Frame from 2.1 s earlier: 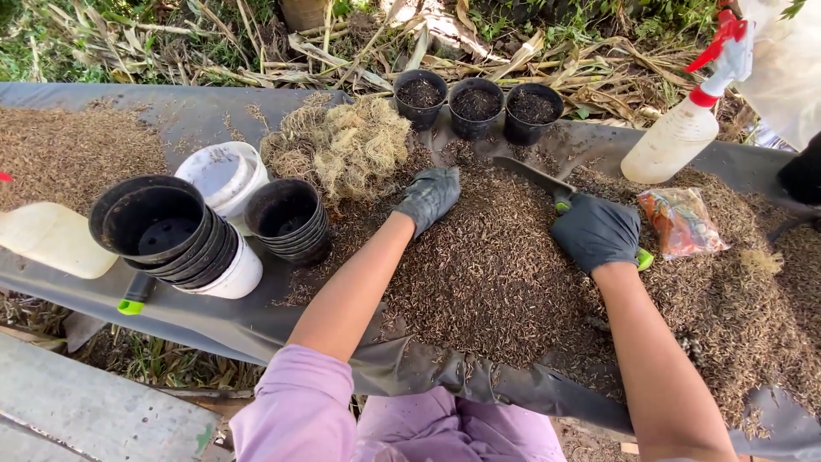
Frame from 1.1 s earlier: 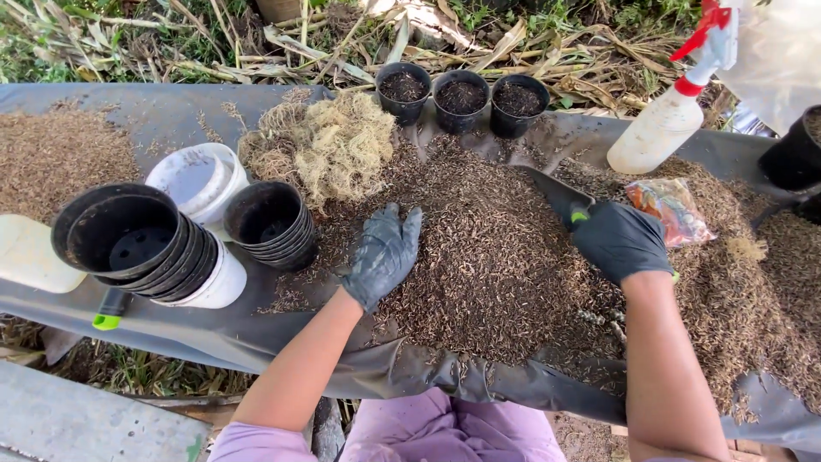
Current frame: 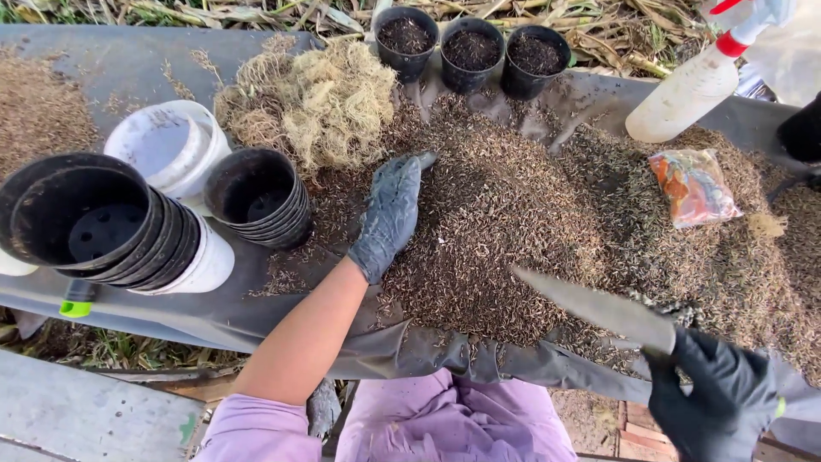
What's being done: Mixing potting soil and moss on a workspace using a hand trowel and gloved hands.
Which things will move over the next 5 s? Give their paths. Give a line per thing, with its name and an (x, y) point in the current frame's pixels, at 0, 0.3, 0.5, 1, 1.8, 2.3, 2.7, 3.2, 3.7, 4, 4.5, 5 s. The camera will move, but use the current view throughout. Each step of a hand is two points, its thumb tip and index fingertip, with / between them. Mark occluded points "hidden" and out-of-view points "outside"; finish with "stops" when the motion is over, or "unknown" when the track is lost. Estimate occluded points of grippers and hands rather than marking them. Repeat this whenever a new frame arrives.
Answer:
hand trowel with green and black handle: (654, 335) (582, 363) (569, 319) (564, 247) (551, 224) (601, 185) (573, 177) (556, 154) (587, 146) (571, 232) (562, 236) (607, 151)
left hand: (410, 161)/(434, 154) (404, 158)/(435, 154) (419, 166)/(443, 153) (473, 213)/(470, 156) (434, 183)/(427, 139) (421, 175)/(406, 138) (412, 172)/(414, 131) (426, 167)/(410, 133) (389, 161)/(401, 121) (405, 162)/(426, 136) (444, 193)/(445, 155) (415, 180)/(424, 166)
right hand: (651, 330)/(654, 330) (604, 378)/(579, 333) (597, 333)/(565, 297) (589, 260)/(561, 228) (567, 248)/(564, 211) (609, 204)/(618, 207) (567, 197)/(586, 184) (550, 172)/(561, 166) (577, 150)/(587, 140) (576, 238)/(576, 234) (572, 241)/(565, 248) (602, 156)/(602, 163)

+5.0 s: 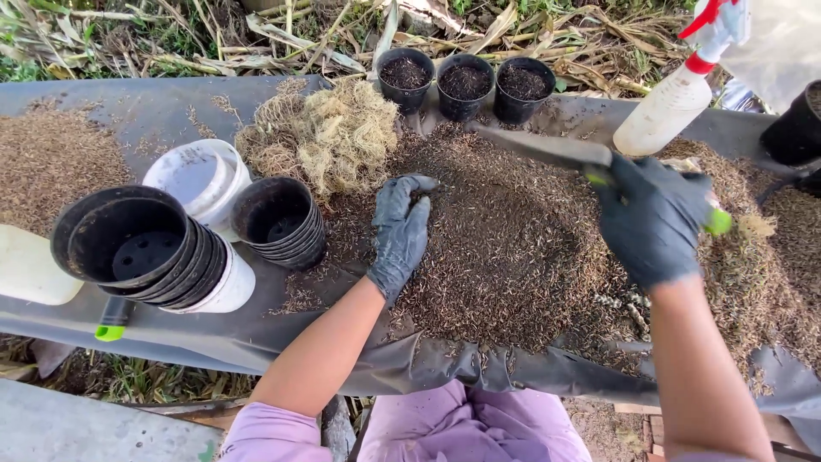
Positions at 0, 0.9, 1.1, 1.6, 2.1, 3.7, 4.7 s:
hand trowel with green and black handle: (597, 163) (581, 145) (583, 161) (566, 164) (569, 230) (553, 230) (559, 230)
small black plastic pot: (273, 216) (273, 216) (273, 216) (273, 216) (273, 216) (295, 210) (289, 203)
pile of potting soil mix: (498, 244) (495, 241) (498, 242) (495, 243) (491, 252) (474, 251) (474, 251)
left hand: (422, 199)/(430, 186) (416, 184)/(404, 158) (418, 186)/(413, 162) (426, 191)/(422, 147) (448, 199)/(438, 158) (325, 196)/(260, 153) (257, 187)/(247, 161)
right hand: (592, 167)/(594, 174) (590, 162)/(579, 139) (592, 182)/(591, 179) (573, 168)/(569, 170) (569, 257)/(587, 235) (579, 259)/(558, 210) (567, 250)/(562, 212)

